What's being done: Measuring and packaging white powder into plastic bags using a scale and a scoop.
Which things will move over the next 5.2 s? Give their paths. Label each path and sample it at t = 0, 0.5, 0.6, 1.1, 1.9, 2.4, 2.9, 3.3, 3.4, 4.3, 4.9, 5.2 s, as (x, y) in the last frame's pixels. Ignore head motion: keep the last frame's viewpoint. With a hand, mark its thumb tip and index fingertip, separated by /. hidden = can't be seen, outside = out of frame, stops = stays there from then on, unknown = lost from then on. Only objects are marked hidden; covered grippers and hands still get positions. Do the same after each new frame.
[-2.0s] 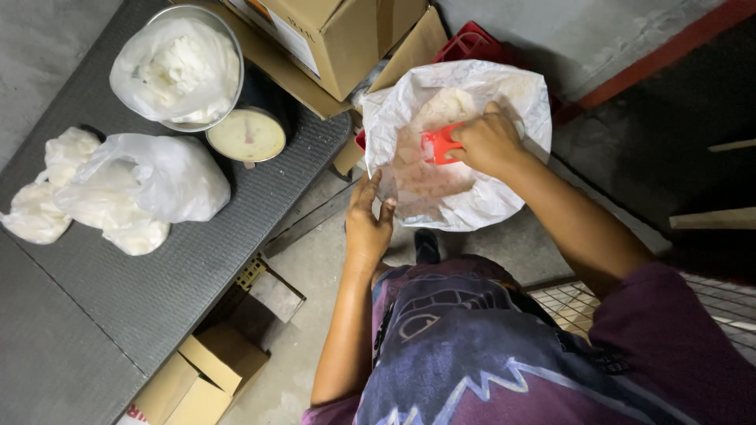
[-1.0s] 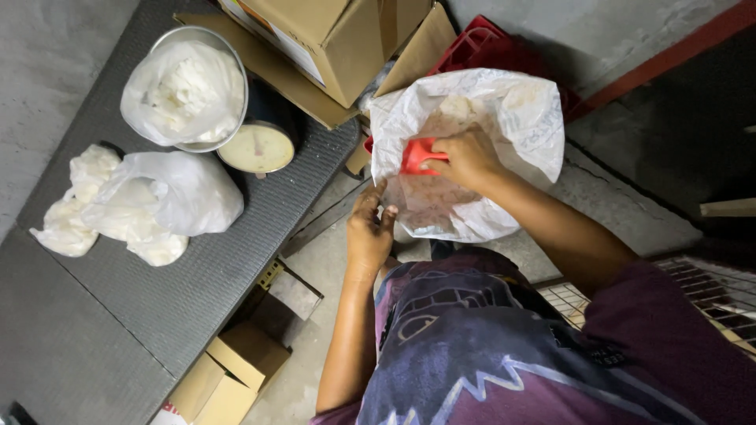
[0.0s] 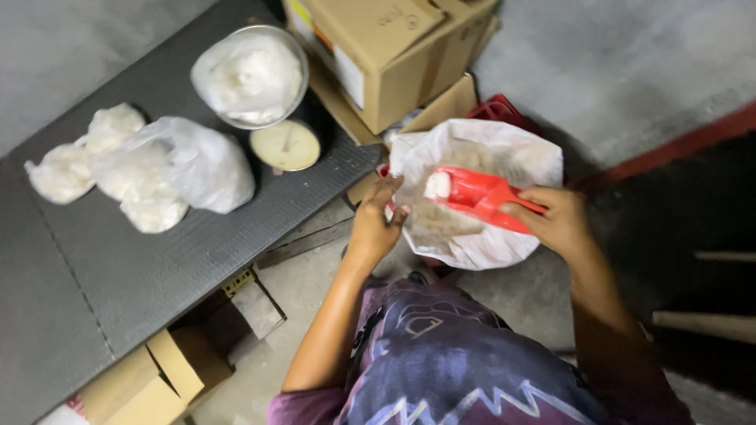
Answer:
red plastic scoop: (482, 196) (432, 161) (410, 145) (266, 72) (230, 49) (236, 44) (306, 70) (395, 107) (409, 113) (500, 192) (471, 197) (464, 200)
left hand: (407, 210)/(401, 179) (347, 179)/(334, 146) (325, 172)/(308, 137) (220, 127)/(185, 96) (231, 114)/(208, 88) (220, 109)/(197, 80) (258, 114)/(238, 79) (350, 143)/(336, 107) (362, 148)/(350, 111) (436, 201)/(436, 171) (438, 203)/(434, 180) (440, 201)/(437, 179)
right hand: (506, 208)/(517, 200) (459, 172)/(468, 162) (437, 154)/(449, 146) (284, 74)/(301, 60) (247, 55)/(252, 56) (248, 63)/(255, 44) (329, 77)/(344, 79) (420, 115)/(430, 119) (434, 122)/(443, 123) (514, 204)/(527, 195) (476, 213)/(492, 206) (470, 215)/(484, 210)

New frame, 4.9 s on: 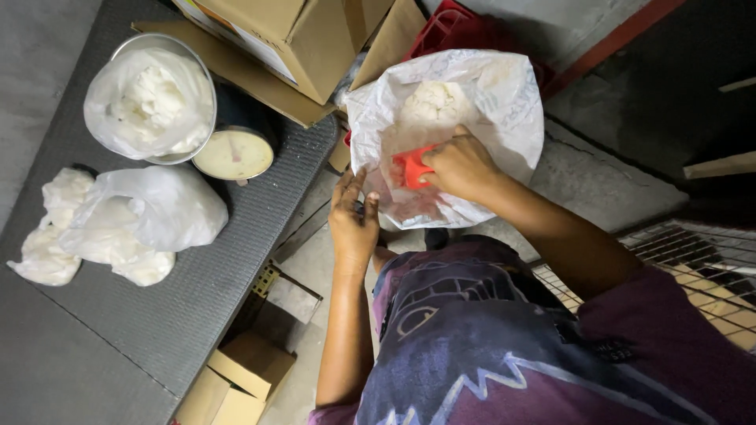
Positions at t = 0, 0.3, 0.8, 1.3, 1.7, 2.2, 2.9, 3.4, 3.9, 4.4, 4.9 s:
red plastic scoop: (415, 168) (409, 172) (413, 172) (447, 164) (444, 170) (379, 170) (288, 161) (199, 148) (108, 129) (61, 134) (120, 112)
left hand: (375, 192)/(363, 169) (376, 191)/(366, 168) (377, 195)/(366, 171) (369, 192)/(357, 167) (364, 190)/(350, 159) (307, 199)/(287, 170) (231, 208)/(204, 182) (159, 203)/(126, 181) (146, 198)/(101, 179) (155, 187)/(117, 169) (129, 199)/(86, 180)
right hand: (424, 182)/(439, 169) (420, 185)/(433, 175) (425, 182)/(437, 170) (467, 173)/(479, 162) (475, 180)/(487, 165) (414, 177)/(421, 156) (318, 164)/(322, 140) (224, 148)/(230, 127) (136, 147)/(131, 125) (107, 157)/(106, 147) (147, 120)/(144, 91)

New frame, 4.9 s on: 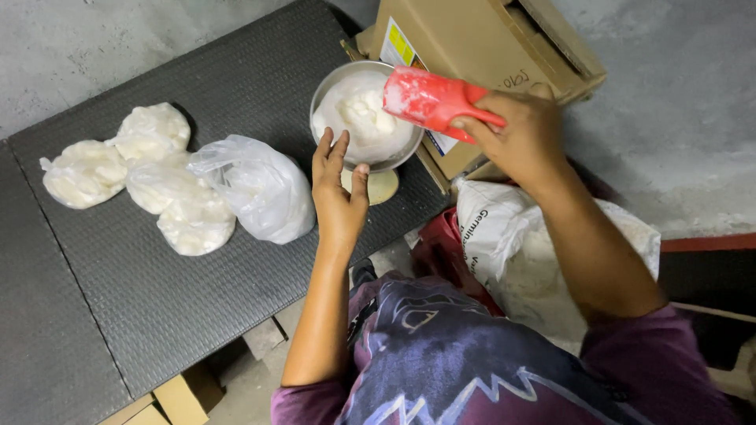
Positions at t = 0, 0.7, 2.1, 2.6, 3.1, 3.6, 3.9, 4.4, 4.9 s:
red plastic scoop: (435, 103) (544, 188) (547, 266) (543, 272) (566, 266) (542, 274) (562, 277) (609, 294) (571, 245)
left hand: (362, 167)/(344, 132) (498, 226)/(496, 191) (537, 280)/(545, 264) (530, 278)/(538, 263) (532, 279)/(536, 262) (538, 281)/(540, 264) (544, 286)/(545, 262) (544, 283)/(549, 258) (497, 255)/(500, 228)
right hand: (457, 122)/(474, 102) (574, 206)/(579, 212) (554, 284)/(565, 281) (551, 292)/(554, 290) (569, 276)/(577, 277) (553, 284)/(564, 284) (577, 291)/(588, 284) (635, 316)/(646, 303) (604, 266)/(611, 255)

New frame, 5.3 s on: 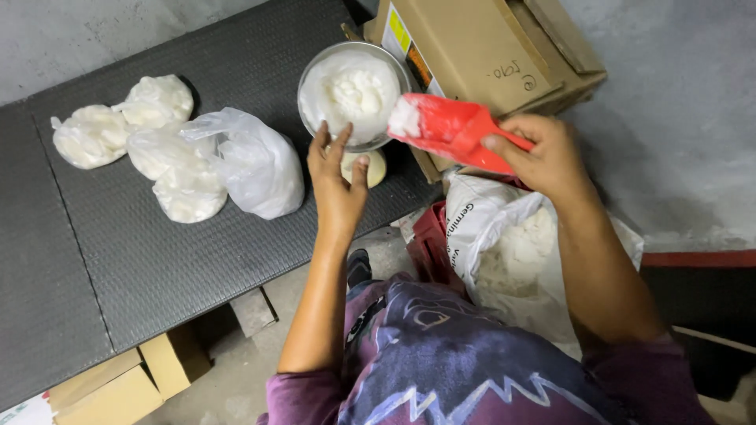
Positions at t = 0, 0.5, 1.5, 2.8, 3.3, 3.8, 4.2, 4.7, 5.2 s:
red plastic scoop: (454, 130) (388, 80) (399, 66) (615, 224) (589, 249) (550, 229) (558, 229) (553, 221) (586, 252)
left hand: (363, 158)/(348, 124) (345, 133)/(322, 96) (337, 122)/(319, 87) (533, 196)/(540, 167) (554, 209)/(568, 187) (540, 198)/(564, 182) (528, 197)/(551, 184) (518, 206)/(538, 192) (524, 214)/(541, 196)
right hand: (489, 140)/(498, 136) (400, 92)/(420, 80) (419, 89)/(436, 77) (644, 250)/(648, 256) (579, 260)/(592, 263) (549, 240)/(556, 231) (546, 236)/(556, 243) (543, 230)/(556, 228) (597, 272)/(606, 274)

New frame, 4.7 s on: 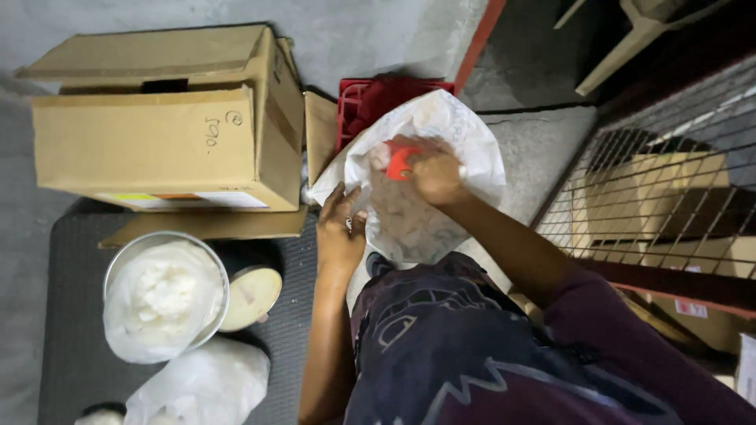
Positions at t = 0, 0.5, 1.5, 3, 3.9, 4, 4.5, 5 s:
red plastic scoop: (399, 159) (460, 184) outside outside (299, 390) (348, 349) (459, 276) (427, 281)
left hand: (362, 213)/(356, 188) (372, 215)/(361, 191) (311, 327)/(282, 321) (158, 400)/(117, 401) (299, 314)/(271, 303) (323, 302)/(296, 286) (403, 262)/(383, 244) (386, 283)/(362, 270)
right hand: (403, 174)/(408, 159) (459, 179)/(465, 168) (387, 225)/(387, 214) (165, 306)/(175, 289) (370, 205)/(375, 208) (396, 195)/(401, 198) (452, 192)/(457, 178) (418, 214)/(413, 196)

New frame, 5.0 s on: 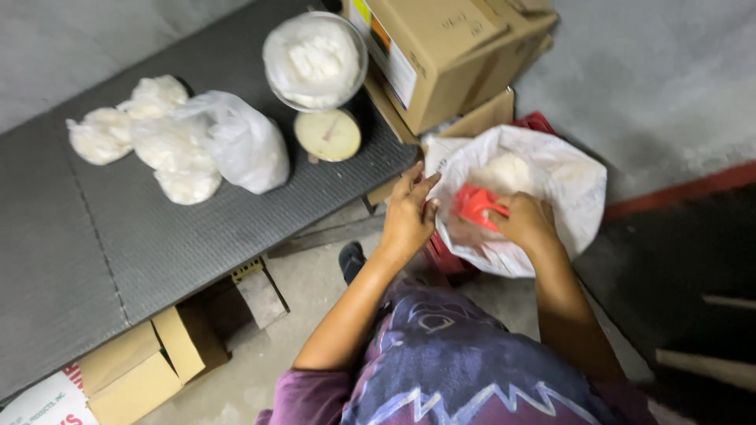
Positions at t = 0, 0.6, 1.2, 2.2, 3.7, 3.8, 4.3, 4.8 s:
red plastic scoop: (478, 207) (437, 176) (369, 125) (369, 125) hidden hidden hidden hidden
clear plastic bag of white powder: (313, 60) (313, 60) (326, 82) (293, 46) (294, 80) (285, 62) (308, 103) (321, 84)
left hand: (435, 204)/(437, 175) (284, 92)/(265, 67) (285, 74)/(289, 76) (226, 8)/(232, 3) (263, 71)/(268, 72) (239, 45)/(248, 39) (350, 63)/(355, 51) (339, 105)/(316, 83)
right hand: (488, 214)/(498, 203) (367, 104)/(374, 77) (357, 56)/(358, 55) outside (325, 77)/(322, 55) (324, 43)/(321, 17) (349, 87)/(350, 64) (296, 20)/(289, 6)

